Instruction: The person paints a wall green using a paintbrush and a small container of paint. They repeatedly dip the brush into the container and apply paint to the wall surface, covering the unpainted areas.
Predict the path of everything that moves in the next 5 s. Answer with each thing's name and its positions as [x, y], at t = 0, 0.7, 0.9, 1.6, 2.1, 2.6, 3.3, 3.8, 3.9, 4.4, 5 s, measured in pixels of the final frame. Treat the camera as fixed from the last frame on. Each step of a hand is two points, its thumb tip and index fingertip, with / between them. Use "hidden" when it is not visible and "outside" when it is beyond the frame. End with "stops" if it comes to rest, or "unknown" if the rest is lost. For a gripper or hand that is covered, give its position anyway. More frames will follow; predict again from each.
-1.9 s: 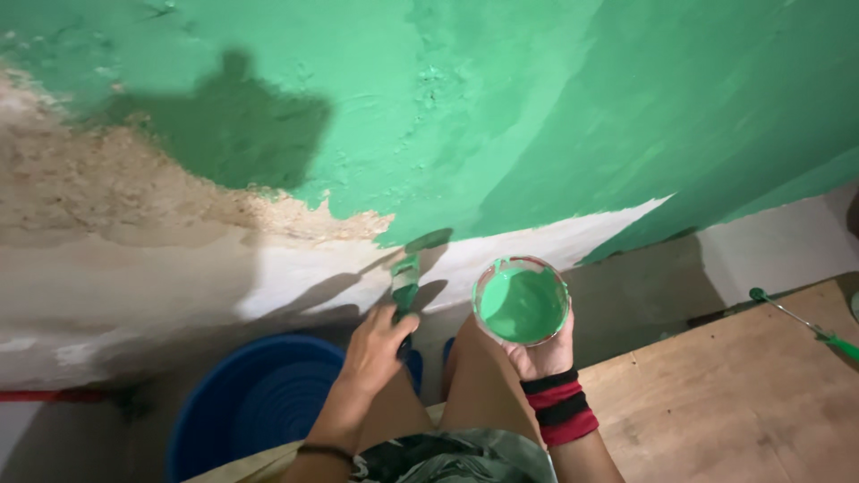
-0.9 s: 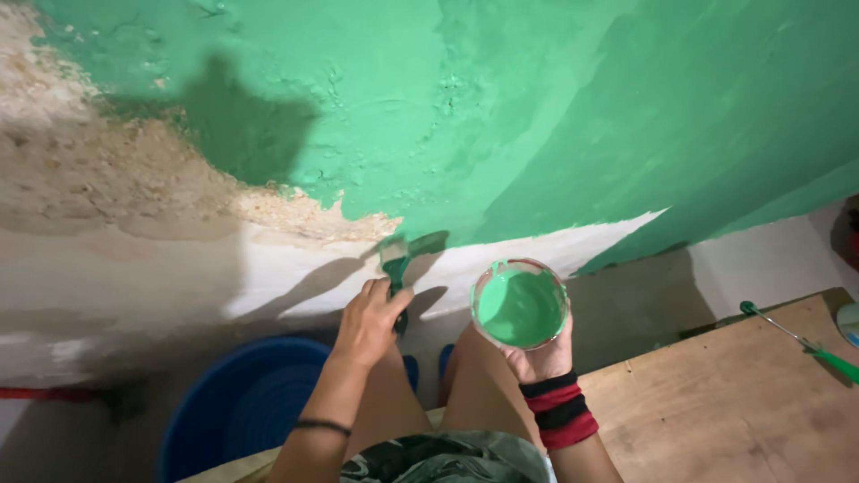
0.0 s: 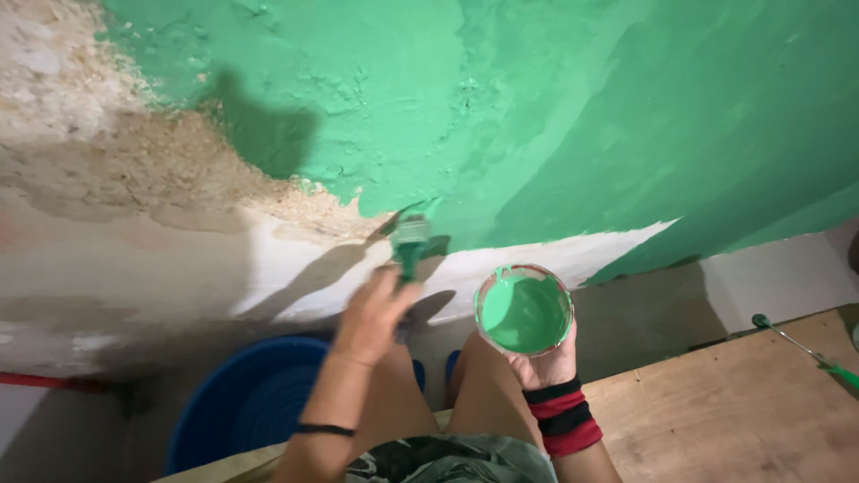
green-handled paintbrush: [408, 263] [389, 282] [454, 263] [442, 266] [403, 279] [390, 284] [388, 276] [401, 286] [404, 279] [388, 277] [386, 278]
left hand: [398, 310]/[417, 292] [394, 323]/[408, 307] [432, 300]/[452, 291] [429, 310]/[445, 294] [405, 302]/[406, 298] [405, 311]/[408, 300] [404, 290]/[405, 287] [400, 307]/[407, 297] [406, 303]/[413, 294] [396, 290]/[395, 281] [394, 289]/[394, 281]

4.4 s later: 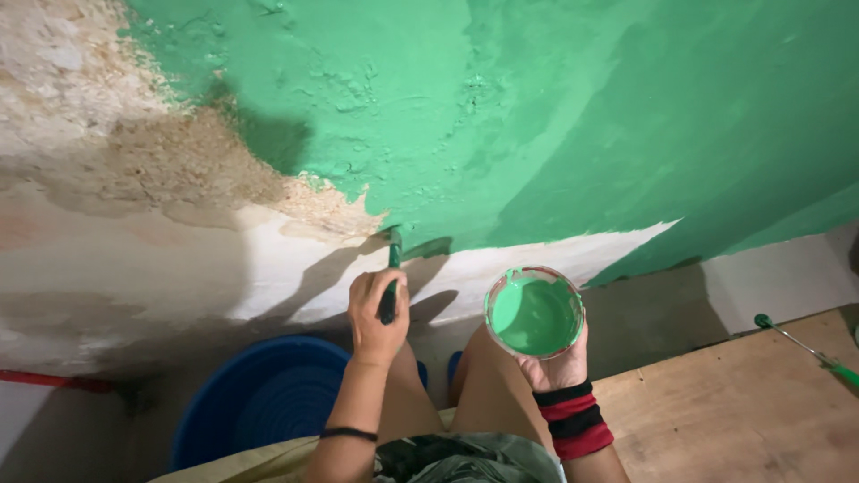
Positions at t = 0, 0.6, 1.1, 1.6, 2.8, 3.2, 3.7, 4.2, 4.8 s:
green-handled paintbrush: [393, 272] [391, 273] [402, 271] [399, 270] [414, 334] [416, 331] [321, 266] [367, 278] [352, 280]
small round container of green paint: [534, 311] [535, 312] [536, 310] [533, 309] [482, 330] [477, 330] [445, 258] [485, 287] [497, 281]
left hand: [401, 285]/[400, 276] [399, 284]/[399, 276] [408, 282]/[407, 278] [407, 286]/[408, 283] [399, 327]/[404, 323] [402, 323]/[408, 320] [310, 303]/[308, 279] [367, 300]/[363, 284] [364, 296]/[364, 285]
right hand: [584, 304]/[536, 282] [584, 305]/[535, 283] [584, 301]/[535, 281] [584, 302]/[533, 281] [535, 311]/[484, 295] [527, 308]/[475, 290] [500, 249]/[449, 229] [532, 274]/[486, 255] [545, 266]/[494, 244]

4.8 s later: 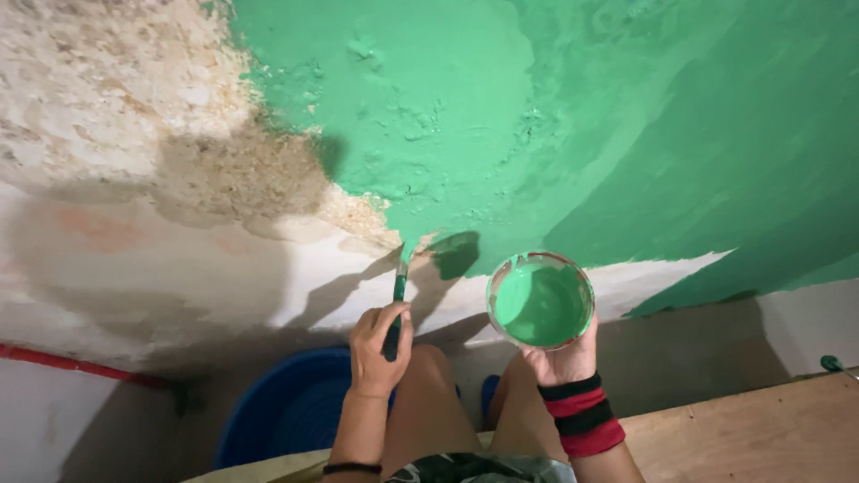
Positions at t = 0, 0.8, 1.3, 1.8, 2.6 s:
green-handled paintbrush: [399, 295] [419, 296] [447, 292] [421, 291] [430, 300]
left hand: [410, 311]/[410, 300] [427, 310]/[428, 301] [448, 317]/[449, 308] [432, 305]/[434, 295] [415, 338]/[434, 322]
right hand: [591, 288]/[537, 264] [594, 291]/[546, 266] [599, 297]/[549, 272] [606, 299]/[557, 269] [606, 294]/[554, 266]

